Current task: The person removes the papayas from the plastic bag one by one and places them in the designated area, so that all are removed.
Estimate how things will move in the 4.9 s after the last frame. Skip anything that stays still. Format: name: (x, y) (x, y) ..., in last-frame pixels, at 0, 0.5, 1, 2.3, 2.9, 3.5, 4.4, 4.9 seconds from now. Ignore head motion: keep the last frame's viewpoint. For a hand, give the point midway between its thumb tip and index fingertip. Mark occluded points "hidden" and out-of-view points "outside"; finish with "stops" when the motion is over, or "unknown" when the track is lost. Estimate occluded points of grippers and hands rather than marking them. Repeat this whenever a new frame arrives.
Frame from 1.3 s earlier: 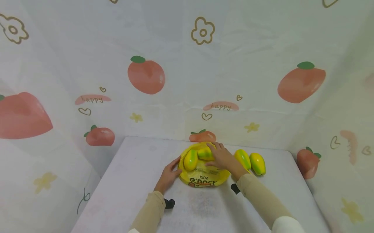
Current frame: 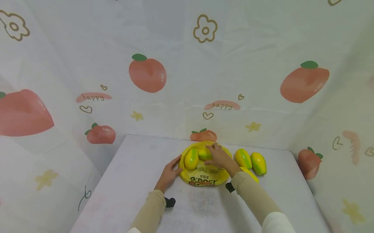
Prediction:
yellow-green papaya: (207, 154) (207, 156) (208, 156) (215, 152) (226, 154) (243, 153) (264, 152) (269, 157)
right hand: (204, 156) (206, 158) (207, 157) (215, 153) (228, 156) (245, 155) (267, 155) (273, 160)

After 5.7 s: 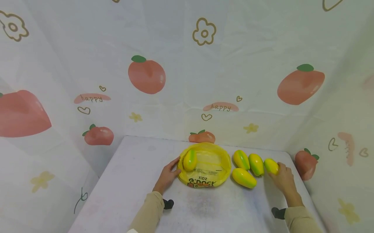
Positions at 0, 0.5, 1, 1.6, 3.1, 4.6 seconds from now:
right hand: (276, 170) (275, 173) (274, 174) (274, 172) (252, 157) (220, 159)

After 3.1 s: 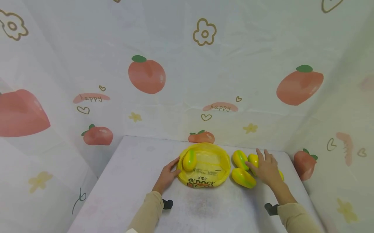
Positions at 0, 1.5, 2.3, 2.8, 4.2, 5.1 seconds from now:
right hand: (252, 158) (220, 159) (201, 158) (194, 159) (184, 164) (190, 167)

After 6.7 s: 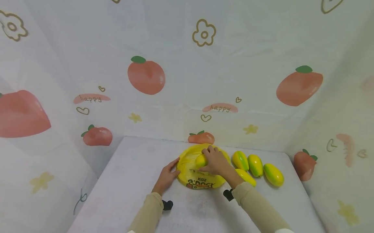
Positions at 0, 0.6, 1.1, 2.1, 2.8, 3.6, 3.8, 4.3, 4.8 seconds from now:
yellow-green papaya: (203, 160) (216, 159) (226, 161) (253, 163) (270, 172) (266, 184) stops
right hand: (199, 163) (212, 160) (224, 162) (252, 165) (268, 173) (266, 183) stops

